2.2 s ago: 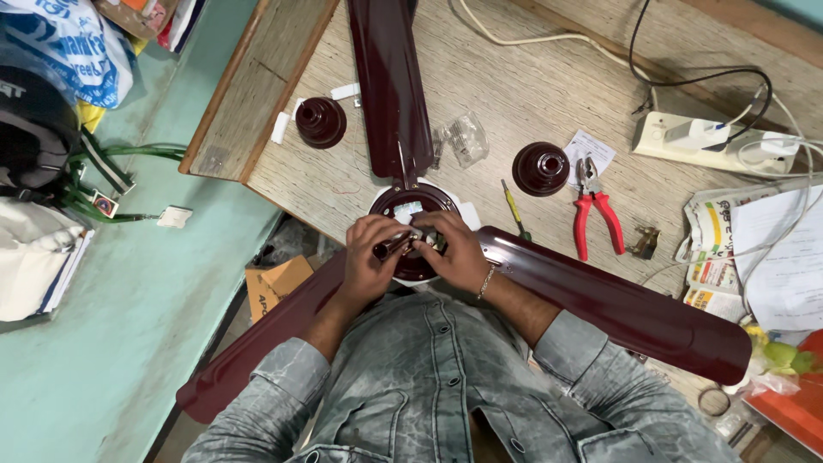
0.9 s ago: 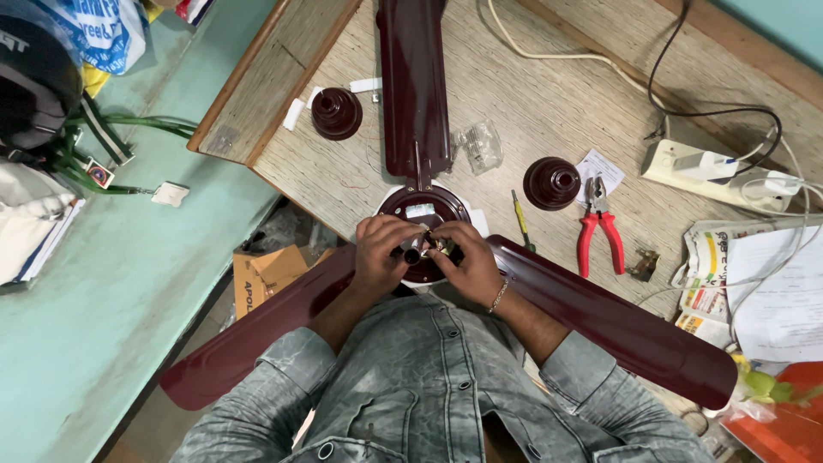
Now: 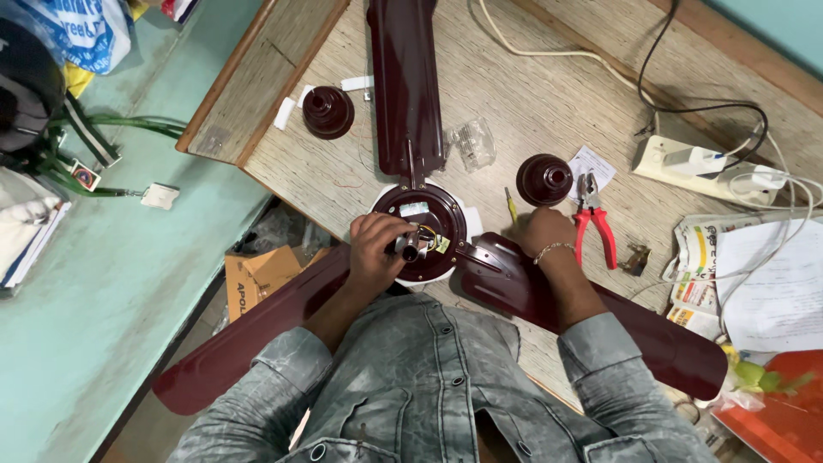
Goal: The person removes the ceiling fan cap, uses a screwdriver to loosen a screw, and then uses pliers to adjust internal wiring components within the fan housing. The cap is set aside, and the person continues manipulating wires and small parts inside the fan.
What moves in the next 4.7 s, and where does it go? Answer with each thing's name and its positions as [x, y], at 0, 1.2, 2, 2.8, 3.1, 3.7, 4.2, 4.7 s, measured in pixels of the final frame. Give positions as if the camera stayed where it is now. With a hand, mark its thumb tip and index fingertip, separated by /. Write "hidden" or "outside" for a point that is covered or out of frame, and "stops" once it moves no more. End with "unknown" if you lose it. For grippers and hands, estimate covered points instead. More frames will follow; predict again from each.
green and yellow screwdriver: [514, 213] [526, 208] [538, 217] stops
short metal fan downrod pipe: [408, 250] [416, 233] [416, 229] [416, 229] [416, 229] [417, 237] stops
left hand: [420, 246]/[412, 227] [420, 243]/[414, 224] [428, 262]/[407, 228] [417, 256]/[408, 226] [415, 260]/[406, 228] [417, 258]/[418, 244] stops
right hand: [507, 229]/[523, 226] [532, 217]/[532, 206] [433, 261]/[436, 237] [427, 251]/[431, 236] [428, 249]/[432, 235] [432, 251]/[431, 237] stops

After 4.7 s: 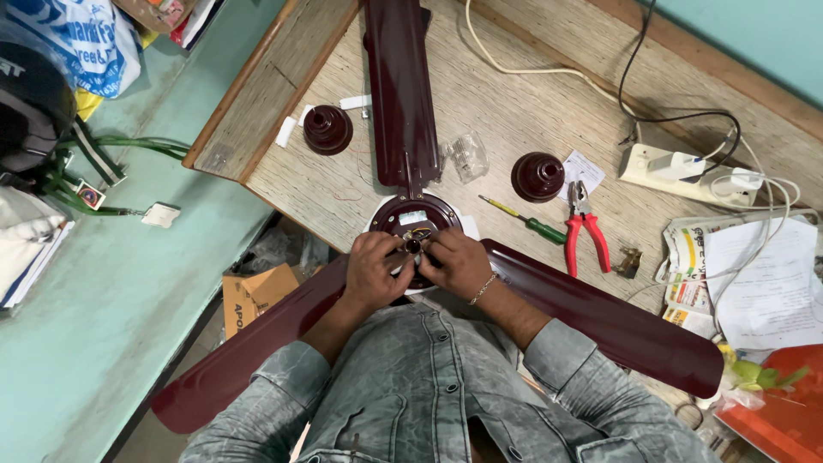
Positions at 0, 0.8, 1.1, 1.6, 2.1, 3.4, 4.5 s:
right hand: [421, 259]/[425, 247] [426, 260]/[425, 244] [431, 253]/[426, 236] [428, 258]/[421, 240] [428, 258]/[422, 244] [435, 263]/[426, 246] [435, 236]/[434, 248]

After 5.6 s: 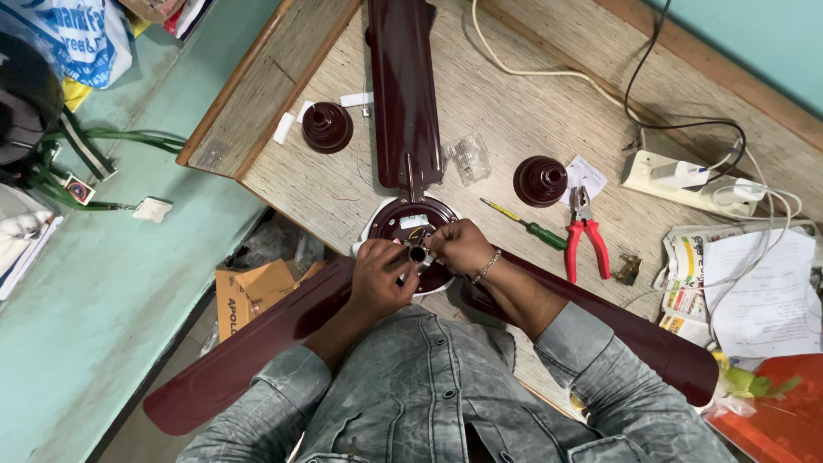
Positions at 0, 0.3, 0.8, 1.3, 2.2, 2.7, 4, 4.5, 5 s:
short metal fan downrod pipe: [415, 253] [412, 254] [414, 249] [416, 252] [421, 247] [415, 243] [431, 257] [431, 255] [438, 257]
left hand: [413, 268]/[413, 260] [414, 268]/[414, 259] [413, 264]/[423, 248] [413, 269]/[423, 249] [418, 256]/[406, 234] [407, 251]/[413, 232] [410, 252]/[404, 250] [409, 258]/[410, 243] [409, 256]/[416, 240]
right hand: [426, 238]/[433, 251] [428, 238]/[435, 251] [431, 244]/[429, 248] [434, 246]/[430, 254] [485, 238]/[489, 238] [466, 229]/[469, 228] [442, 266]/[422, 249] [517, 209]/[527, 195] [566, 246]/[587, 236]

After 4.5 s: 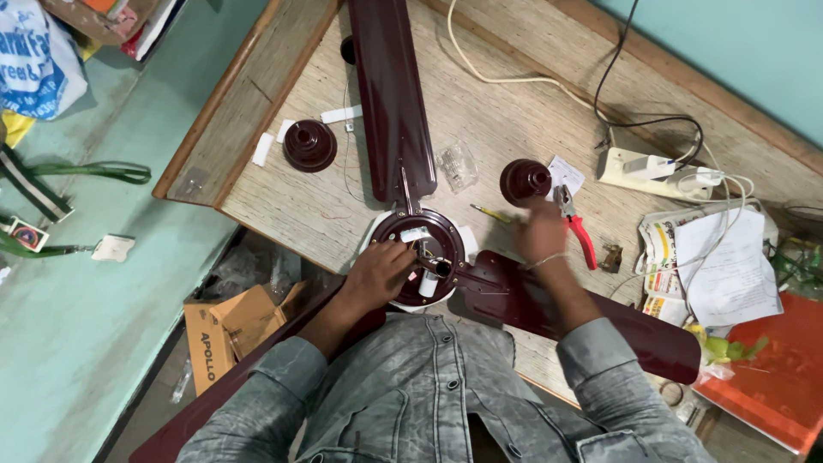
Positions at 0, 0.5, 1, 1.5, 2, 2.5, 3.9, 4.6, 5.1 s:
red-handled pliers: [572, 221] [572, 219] [511, 279] [480, 285] [478, 287] [475, 289] [483, 285] [489, 280] [596, 227]
right hand: [512, 213]/[521, 198] [559, 245]/[577, 234] [530, 311]/[514, 278] [505, 324]/[485, 294] [499, 323]/[480, 292] [498, 321]/[482, 289] [496, 311]/[484, 275] [510, 286]/[502, 260] [583, 247]/[617, 229]

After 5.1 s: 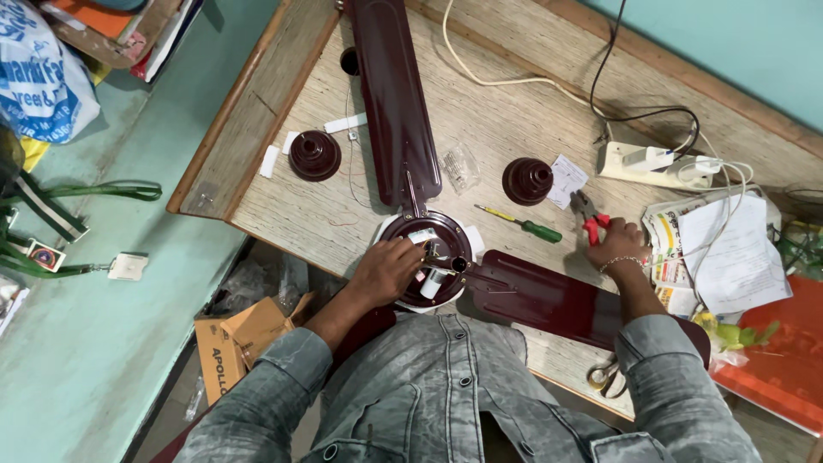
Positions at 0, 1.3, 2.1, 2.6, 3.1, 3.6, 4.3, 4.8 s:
right hand: [582, 244]/[614, 225] [447, 273]/[438, 251] [452, 268]/[437, 252] [454, 269]/[437, 253] [449, 271]/[435, 254] [447, 270]/[434, 252] [444, 269]/[435, 250] [452, 270]/[435, 252]

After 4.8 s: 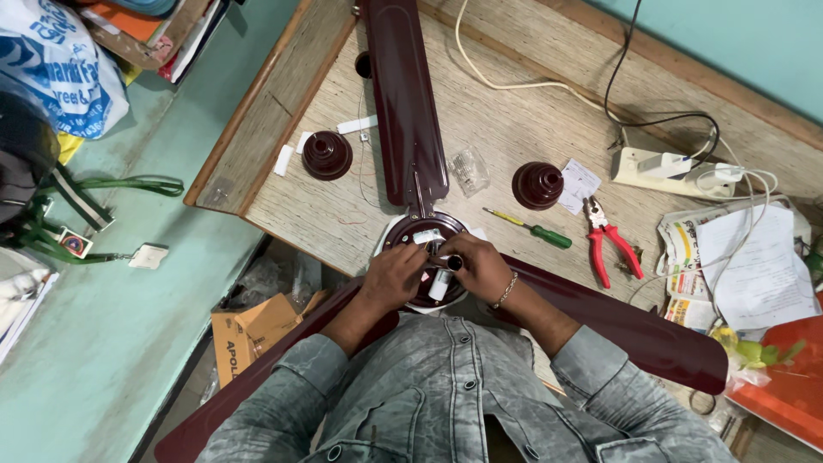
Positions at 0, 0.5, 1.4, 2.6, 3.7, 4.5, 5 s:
red-handled pliers: [604, 234] [604, 234] [604, 234] [604, 234] [604, 234] [634, 232] [505, 270]
right hand: [459, 272]/[442, 254] [455, 276]/[443, 259] [459, 272]/[443, 253] [460, 272]/[445, 257] [516, 218]/[523, 199] [622, 260]/[620, 228] [522, 301]/[511, 274]

